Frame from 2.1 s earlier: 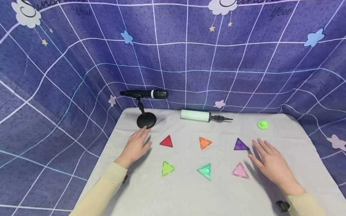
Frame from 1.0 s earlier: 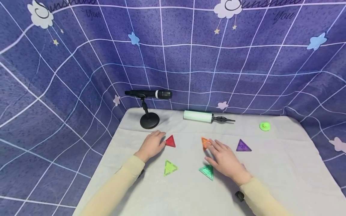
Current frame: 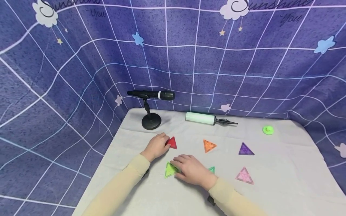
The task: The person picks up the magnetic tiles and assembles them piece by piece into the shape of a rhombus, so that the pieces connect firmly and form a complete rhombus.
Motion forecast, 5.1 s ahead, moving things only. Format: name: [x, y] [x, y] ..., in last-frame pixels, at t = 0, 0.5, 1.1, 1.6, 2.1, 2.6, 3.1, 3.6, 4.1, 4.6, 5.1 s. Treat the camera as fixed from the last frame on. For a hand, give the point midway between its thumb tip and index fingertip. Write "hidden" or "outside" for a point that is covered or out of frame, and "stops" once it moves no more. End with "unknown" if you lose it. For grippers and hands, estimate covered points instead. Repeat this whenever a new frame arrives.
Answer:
lime green triangular magnetic tile: [170, 170] [169, 171] [169, 170] [169, 170] [169, 169] [171, 165] [173, 161] [175, 158] [175, 154] [175, 151] [176, 150]
left hand: [165, 142] [166, 143] [166, 144] [166, 143] [165, 144] [163, 146] [163, 148] [163, 149] [164, 150] stops
right hand: [169, 168] [168, 170] [167, 171] [166, 171] [168, 169] [169, 165] [170, 162] [172, 159] [173, 154] [173, 152] [172, 151]

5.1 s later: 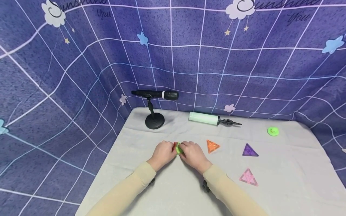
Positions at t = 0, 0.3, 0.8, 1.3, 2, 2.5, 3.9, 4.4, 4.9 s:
orange triangular magnetic tile: [212, 146] [212, 146] [212, 146] [212, 146] [212, 146] [211, 146] [208, 146] [200, 144] [190, 145]
right hand: [176, 151] [176, 151] [176, 151] [181, 149] [206, 144] [209, 146] [208, 147] [200, 149] [190, 149]

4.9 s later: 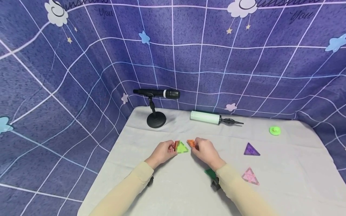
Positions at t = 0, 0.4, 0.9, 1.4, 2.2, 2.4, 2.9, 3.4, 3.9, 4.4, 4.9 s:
left hand: [172, 151] [172, 151] [172, 152] [172, 151] [173, 151] [173, 151] [172, 151] [172, 150] [181, 159] [197, 169] [204, 173]
right hand: [191, 148] [187, 148] [186, 148] [185, 148] [185, 149] [185, 149] [184, 149] [186, 149] [204, 143] [231, 143] [244, 146]

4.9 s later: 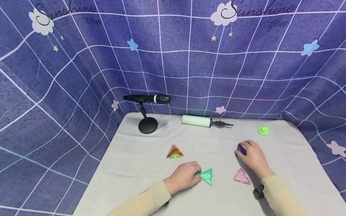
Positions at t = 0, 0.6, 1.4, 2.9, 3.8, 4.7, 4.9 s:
teal triangular magnetic tile: [207, 176] [208, 176] [207, 176] [199, 158] [199, 155] stops
purple triangular magnetic tile: [241, 149] [240, 151] [236, 152] [209, 158] [204, 158] stops
left hand: [197, 176] [198, 175] [198, 176] [190, 163] stops
right hand: [234, 147] [234, 151] [230, 151] [202, 157] [196, 158] stops

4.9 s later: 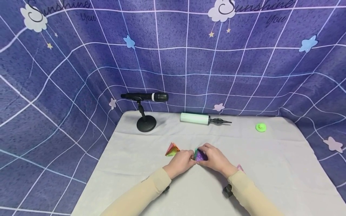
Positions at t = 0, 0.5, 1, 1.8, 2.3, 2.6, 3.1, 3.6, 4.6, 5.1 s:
pink triangular magnetic tile: [240, 168] [240, 168] [240, 168] [240, 168] [240, 168] [240, 168] [239, 172] [235, 167] [232, 161] [230, 159]
right hand: [194, 155] [194, 155] [194, 156] [204, 155] [229, 162] [235, 170] [235, 171] [232, 166] [229, 163] [228, 163]

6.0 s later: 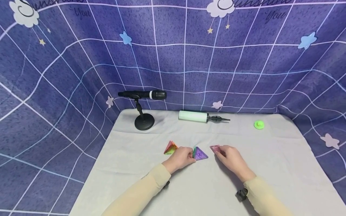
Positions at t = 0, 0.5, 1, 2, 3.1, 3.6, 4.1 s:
pink triangular magnetic tile: [215, 149] [204, 148] [204, 148] [204, 149] [203, 152] stops
left hand: [190, 160] [190, 160] [190, 159] [190, 158] [190, 158] [190, 158] [186, 152]
right hand: [215, 154] [203, 153] [202, 152] [201, 153] [200, 154] [200, 153] [202, 151]

